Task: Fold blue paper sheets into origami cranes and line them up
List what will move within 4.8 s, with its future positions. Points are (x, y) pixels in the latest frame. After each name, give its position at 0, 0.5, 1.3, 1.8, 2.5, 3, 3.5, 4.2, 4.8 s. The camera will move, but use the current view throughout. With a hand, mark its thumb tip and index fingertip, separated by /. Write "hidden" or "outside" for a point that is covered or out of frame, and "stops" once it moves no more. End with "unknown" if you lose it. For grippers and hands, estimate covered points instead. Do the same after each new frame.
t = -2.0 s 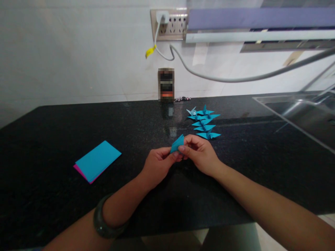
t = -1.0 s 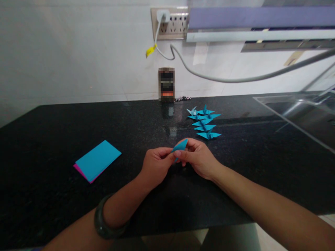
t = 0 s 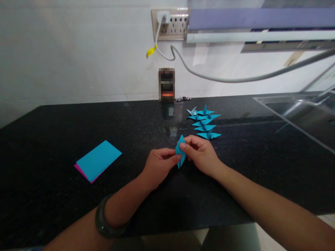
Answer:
blue origami paper crane: (180, 151) (178, 148) (178, 149) (177, 149) (178, 147) (176, 149) (178, 149) (178, 142) (175, 146)
left hand: (183, 156)/(184, 156) (181, 154)/(181, 153) (182, 156)/(181, 153) (183, 153)/(182, 155) (179, 151)/(183, 153) (178, 148)/(180, 152) (178, 152)/(180, 152) (176, 149)/(177, 144) (179, 150)/(180, 147)
right hand: (179, 146)/(181, 147) (178, 150)/(184, 143) (178, 153)/(178, 150) (181, 152)/(173, 151) (184, 149)/(176, 151) (179, 148)/(179, 146) (175, 150)/(180, 151) (180, 147)/(183, 148) (176, 149)/(178, 148)

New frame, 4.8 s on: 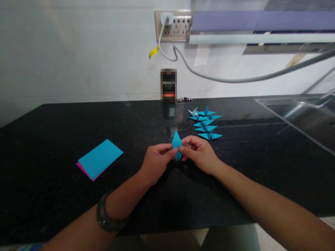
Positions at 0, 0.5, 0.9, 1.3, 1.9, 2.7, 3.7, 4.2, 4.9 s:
blue origami paper crane: (177, 146) (178, 149) (181, 153) (178, 153) (179, 151) (179, 152) (179, 156) (177, 153) (176, 154)
left hand: (181, 150)/(182, 147) (180, 153)/(175, 149) (179, 149)/(179, 145) (180, 149)/(181, 150) (182, 155)/(181, 152) (185, 158)/(184, 158) (178, 150)/(179, 158) (177, 146)/(175, 146) (176, 147)/(173, 145)
right hand: (177, 149)/(180, 147) (178, 153)/(181, 148) (183, 150)/(184, 153) (182, 150)/(178, 148) (179, 147)/(178, 148) (180, 146)/(183, 152) (178, 150)/(181, 154) (177, 152)/(179, 144) (181, 148)/(179, 146)

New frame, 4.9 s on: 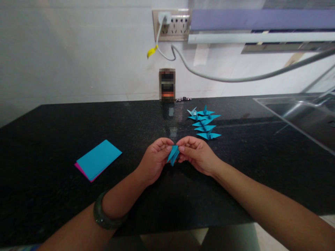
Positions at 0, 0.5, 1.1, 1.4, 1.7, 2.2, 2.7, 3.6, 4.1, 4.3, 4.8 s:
blue origami paper crane: (174, 154) (176, 149) (176, 146) (177, 146) (177, 147) (176, 146) (177, 149) (174, 152) stops
left hand: (174, 147)/(172, 145) (173, 148)/(173, 150) (173, 149)/(177, 148) (173, 150)/(175, 153) (175, 151)/(175, 153) (175, 149)/(173, 148) (180, 151)/(178, 149) (174, 145)/(176, 151) (174, 146)/(176, 151) (174, 146)/(176, 148) (175, 143)/(174, 149)
right hand: (179, 148)/(178, 146) (180, 150)/(181, 148) (180, 150)/(178, 147) (180, 149)/(176, 145) (181, 149)/(179, 150) (179, 149)/(178, 142) (182, 149)/(178, 139) (178, 153)/(175, 145) (177, 152)/(175, 146) (177, 154)/(175, 145) (177, 152)/(178, 150)

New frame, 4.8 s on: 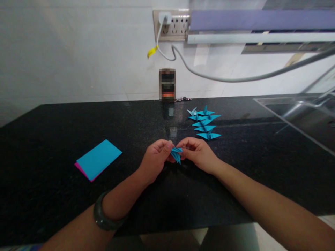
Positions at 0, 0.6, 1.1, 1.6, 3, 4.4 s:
blue origami paper crane: (176, 153) (179, 153) (179, 150) (178, 152) (175, 145) (177, 148)
left hand: (175, 143)/(174, 149) (180, 153)/(175, 148) (179, 149)/(174, 150) (179, 150)/(174, 153) (172, 143)/(173, 146) (179, 152)/(176, 153)

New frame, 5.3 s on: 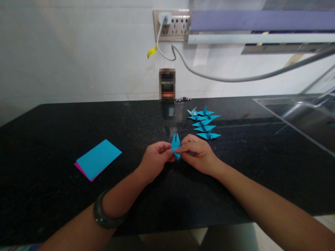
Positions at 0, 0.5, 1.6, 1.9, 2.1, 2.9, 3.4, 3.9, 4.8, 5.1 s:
blue origami paper crane: (176, 147) (175, 147) (177, 149) (174, 151) (176, 151) (174, 153) (173, 156) stops
right hand: (181, 151)/(176, 155) (182, 147)/(178, 148) (178, 145)/(179, 147) (178, 148)/(177, 148) (178, 149)/(178, 151) (179, 149)/(180, 151) (179, 149)/(177, 149) (178, 150)/(177, 150) (182, 154)/(182, 154) (184, 153)/(181, 155)

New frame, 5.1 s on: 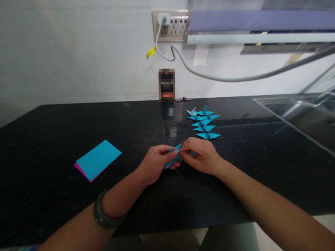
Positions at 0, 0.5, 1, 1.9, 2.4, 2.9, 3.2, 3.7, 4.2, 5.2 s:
blue origami paper crane: (173, 156) (173, 154) (173, 153) (173, 153) (172, 151) (171, 150) (172, 152) (174, 150) (176, 147) (177, 147)
left hand: (181, 153)/(179, 153) (180, 152)/(179, 151) (179, 150)/(178, 150) (180, 151)/(177, 153) (179, 150)/(177, 151) (178, 149)/(174, 152) (177, 148)/(176, 148) (177, 150)/(172, 145) (177, 150)/(168, 140) (173, 146)/(170, 154)
right hand: (183, 153)/(181, 155) (181, 153)/(179, 156) (181, 154)/(178, 156) (181, 152)/(181, 155) (181, 152)/(179, 156) (183, 152)/(180, 154) (180, 152)/(177, 153) (178, 151)/(178, 152) (179, 147)/(182, 152) (181, 142)/(187, 149)

